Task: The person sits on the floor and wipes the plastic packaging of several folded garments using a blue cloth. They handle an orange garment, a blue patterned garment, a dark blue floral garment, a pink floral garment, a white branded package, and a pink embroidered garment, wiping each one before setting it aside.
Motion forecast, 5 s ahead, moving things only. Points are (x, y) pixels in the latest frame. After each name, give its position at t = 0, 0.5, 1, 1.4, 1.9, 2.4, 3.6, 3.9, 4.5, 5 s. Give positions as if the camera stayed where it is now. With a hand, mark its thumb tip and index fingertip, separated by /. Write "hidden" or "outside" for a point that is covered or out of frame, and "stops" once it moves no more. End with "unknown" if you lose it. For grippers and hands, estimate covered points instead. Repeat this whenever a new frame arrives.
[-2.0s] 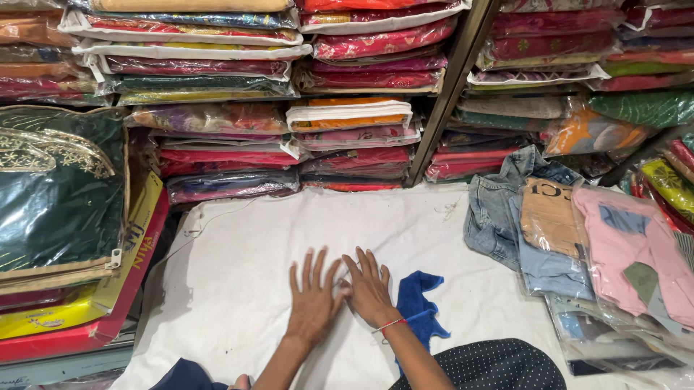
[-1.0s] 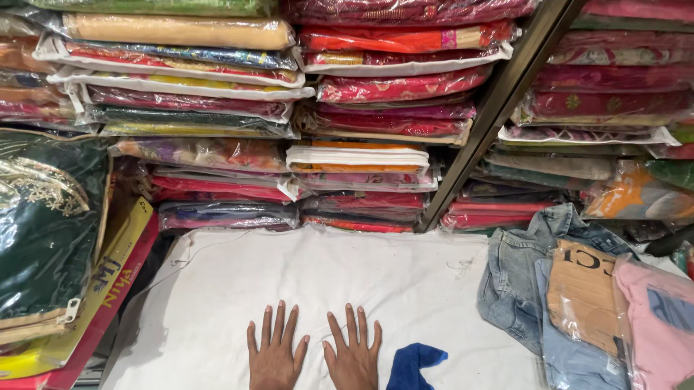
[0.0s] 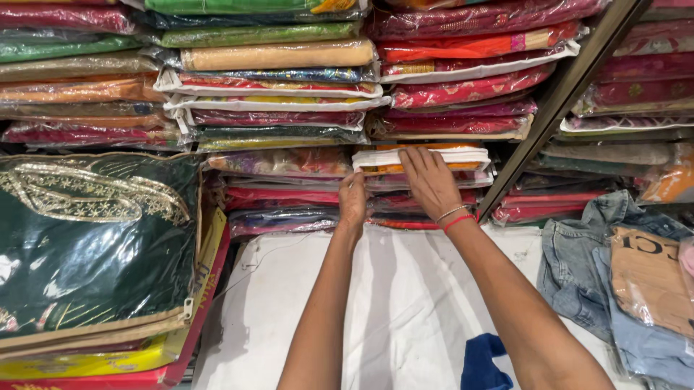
blue wiping cloth: (484, 363) (484, 363) (484, 363) (484, 363) (478, 381) (415, 287) (423, 267) (462, 264) (407, 261) (374, 279)
orange gold-bordered garment in plastic: (421, 158) (421, 155) (418, 227) (395, 323) (395, 288) (389, 285) (391, 292) (389, 290) (393, 293) (393, 287)
left hand: (360, 170)/(361, 176) (375, 158)/(371, 165) (341, 270)/(326, 266) (315, 325)/(290, 329) (368, 300)/(352, 271) (362, 316)/(344, 286) (344, 292)/(328, 270) (347, 294)/(329, 273) stops
right hand: (412, 175)/(402, 147) (417, 180)/(405, 154) (369, 310)/(363, 299) (345, 388)/(340, 381) (477, 360)/(475, 330) (379, 303)/(387, 270) (388, 270)/(385, 250) (431, 248)/(435, 234) (375, 263)/(371, 245) (340, 283)/(340, 266)

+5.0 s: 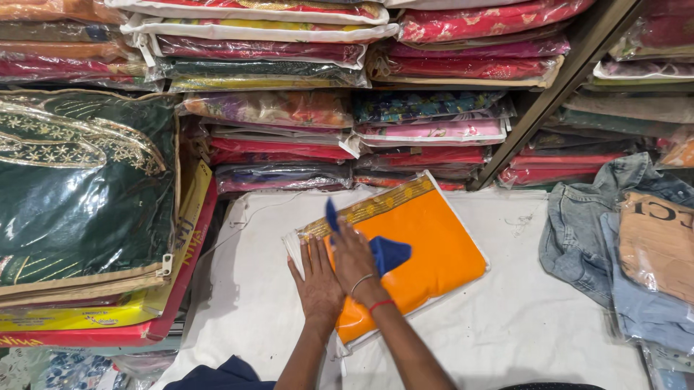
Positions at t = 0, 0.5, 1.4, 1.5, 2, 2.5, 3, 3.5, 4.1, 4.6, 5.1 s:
blue wiping cloth: (371, 247) (467, 236) (462, 238) (467, 249) (395, 302) (473, 263) (379, 286) (413, 257) (503, 283) (529, 275) (475, 293)
orange gold-bordered garment in plastic: (390, 256) (381, 260) (378, 264) (381, 269) (396, 290) (396, 294) (398, 293) (394, 289) (397, 290) (424, 251) (411, 296)
left hand: (339, 265)/(319, 240) (337, 263)/(316, 241) (338, 269)/(320, 244) (339, 270)/(321, 245) (338, 293)/(325, 263) (342, 290)/(329, 261) (339, 296)/(325, 267) (340, 288)/(319, 261) (334, 287)/(297, 278) (314, 271)/(317, 244) (355, 284)/(341, 253)
right hand: (335, 249)/(335, 232) (449, 229)/(447, 213) (426, 244)/(437, 220) (430, 250)/(443, 226) (353, 305)/(350, 280) (437, 259)/(438, 235) (349, 298)/(345, 274) (373, 247)/(385, 226) (464, 280)/(487, 257) (506, 279)/(517, 235) (427, 267)/(458, 253)

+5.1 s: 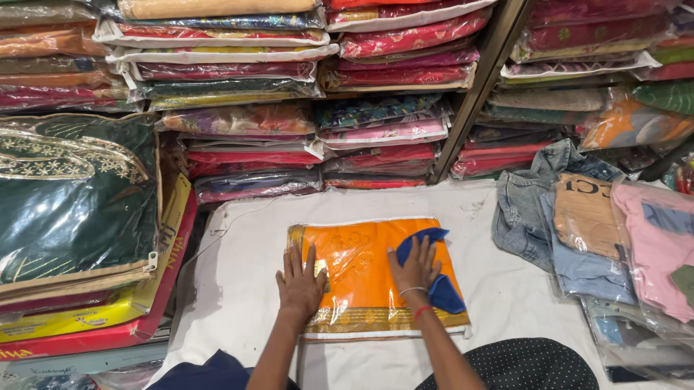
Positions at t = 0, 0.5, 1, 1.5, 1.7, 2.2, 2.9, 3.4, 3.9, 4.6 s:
blue wiping cloth: (429, 269) (384, 254) (397, 288) (437, 280) (452, 280) (338, 278) (399, 274) (423, 277) (373, 300) (437, 263)
left hand: (324, 271)/(310, 245) (321, 273)/(311, 246) (319, 271)/(308, 247) (322, 279)/(308, 254) (322, 284)/(309, 258) (308, 287)/(288, 264) (305, 282)/(288, 261) (308, 286)/(292, 265) (310, 282)/(293, 262) (304, 287)/(274, 274)
right hand: (390, 253)/(416, 238) (355, 259)/(351, 239) (362, 285)/(371, 260) (407, 279)/(413, 255) (423, 269)/(436, 249) (307, 290)/(299, 267) (370, 274)/(384, 254) (404, 274)/(409, 251) (349, 306)/(350, 281) (423, 281)/(449, 257)

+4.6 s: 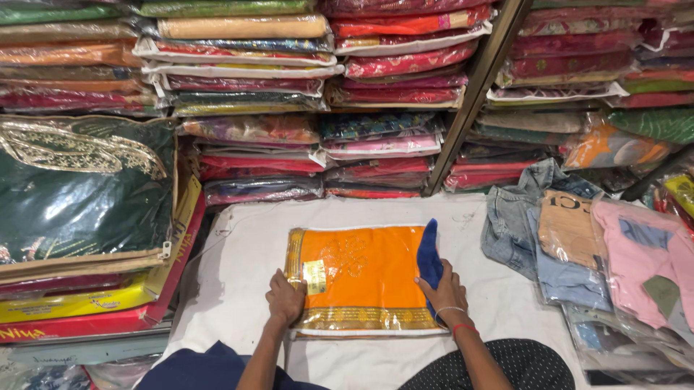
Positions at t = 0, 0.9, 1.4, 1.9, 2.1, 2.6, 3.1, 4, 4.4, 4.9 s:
blue wiping cloth: (430, 265) (550, 253) (512, 255) (470, 275) (426, 249) (403, 170) (400, 166) (305, 361) (345, 251) (379, 294)
orange gold-bordered garment in plastic: (367, 281) (485, 250) (488, 248) (495, 258) stops
blue and teal floral garment in plastic: (378, 127) (378, 127) (378, 127) (378, 127) (378, 127) (377, 128) (380, 129) (332, 267) (318, 272) (326, 267)
left hand: (305, 282)/(277, 269) (447, 236)/(433, 212) (480, 254)/(473, 227) (412, 269)/(414, 257) (351, 233)/(349, 219) (361, 153)/(354, 119) (348, 143)/(356, 131) (261, 288)/(276, 283) (253, 280)/(234, 279) (271, 245)/(265, 214)
right hand: (416, 281)/(442, 261) (544, 272)/(576, 255) (489, 258)/(503, 234) (477, 264)/(463, 255) (431, 231)/(413, 225) (395, 142)/(384, 121) (402, 141)/(392, 128) (290, 328)/(292, 329) (348, 245)/(361, 221) (384, 277)/(403, 252)

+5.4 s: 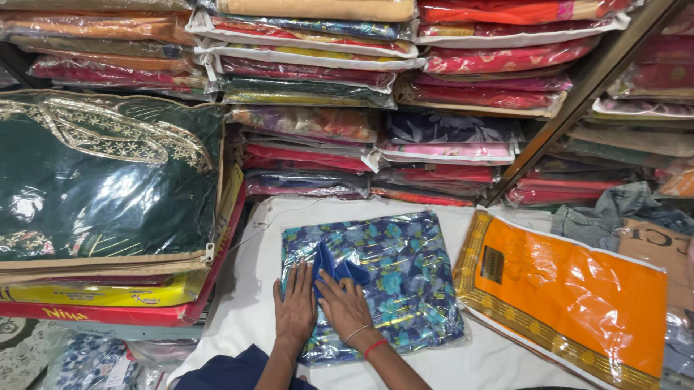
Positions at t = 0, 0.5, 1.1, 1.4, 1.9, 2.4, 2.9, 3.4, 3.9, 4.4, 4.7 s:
blue wiping cloth: (337, 272) (394, 230) (443, 248) (348, 286) (452, 275) (437, 301) (501, 282) (424, 289) (455, 256) (456, 268) (355, 261)
blue and teal floral garment in plastic: (371, 284) (365, 286) (365, 285) (370, 288) (364, 288) (367, 293) (358, 302) (341, 305) (360, 263) (367, 278) (375, 274)
left hand: (313, 292)/(309, 265) (315, 286)/(306, 261) (314, 284)/(296, 262) (315, 288)/(305, 265) (315, 291)/(307, 268) (321, 267)/(322, 259) (304, 336)/(317, 339) (283, 292)/(262, 278) (298, 248)/(287, 220) (330, 303)/(301, 265) (329, 297)/(304, 264)
right hand: (320, 305)/(319, 283) (372, 238)/(374, 225) (432, 288)/(423, 253) (334, 325)/(325, 295) (440, 313)/(434, 289) (423, 296)/(435, 274) (487, 279)/(497, 260) (408, 280)/(433, 242) (446, 236)/(456, 226) (448, 254)/(465, 240) (332, 281)/(338, 255)

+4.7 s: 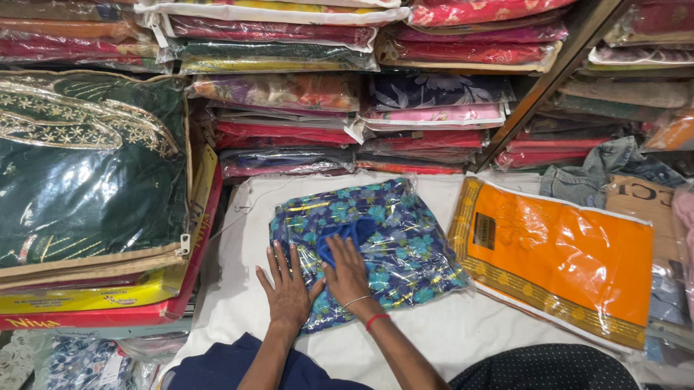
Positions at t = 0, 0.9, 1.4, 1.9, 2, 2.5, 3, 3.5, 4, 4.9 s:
blue wiping cloth: (345, 239) (302, 244) (387, 233) (422, 235) (422, 233) (370, 238) (367, 241) (418, 232) (283, 231) (422, 252)
blue and teal floral garment in plastic: (367, 251) (368, 250) (364, 253) (358, 255) (361, 256) (368, 255) (367, 251) (363, 252) (368, 248) (364, 271)
left hand: (320, 279)/(291, 247) (319, 292)/(298, 260) (328, 281)/(290, 249) (328, 285)/(290, 251) (329, 285)/(291, 252) (330, 284)/(291, 250) (329, 282)/(292, 250) (330, 280)/(290, 248) (321, 285)/(298, 257) (303, 253)/(292, 252)
right hand: (322, 263)/(326, 235) (297, 272)/(295, 247) (366, 251)/(380, 237) (420, 257)/(418, 241) (413, 261)/(423, 245) (356, 274)/(349, 253) (343, 267)/(342, 244) (403, 244)/(405, 224) (277, 258)/(271, 241) (414, 252)/(423, 223)

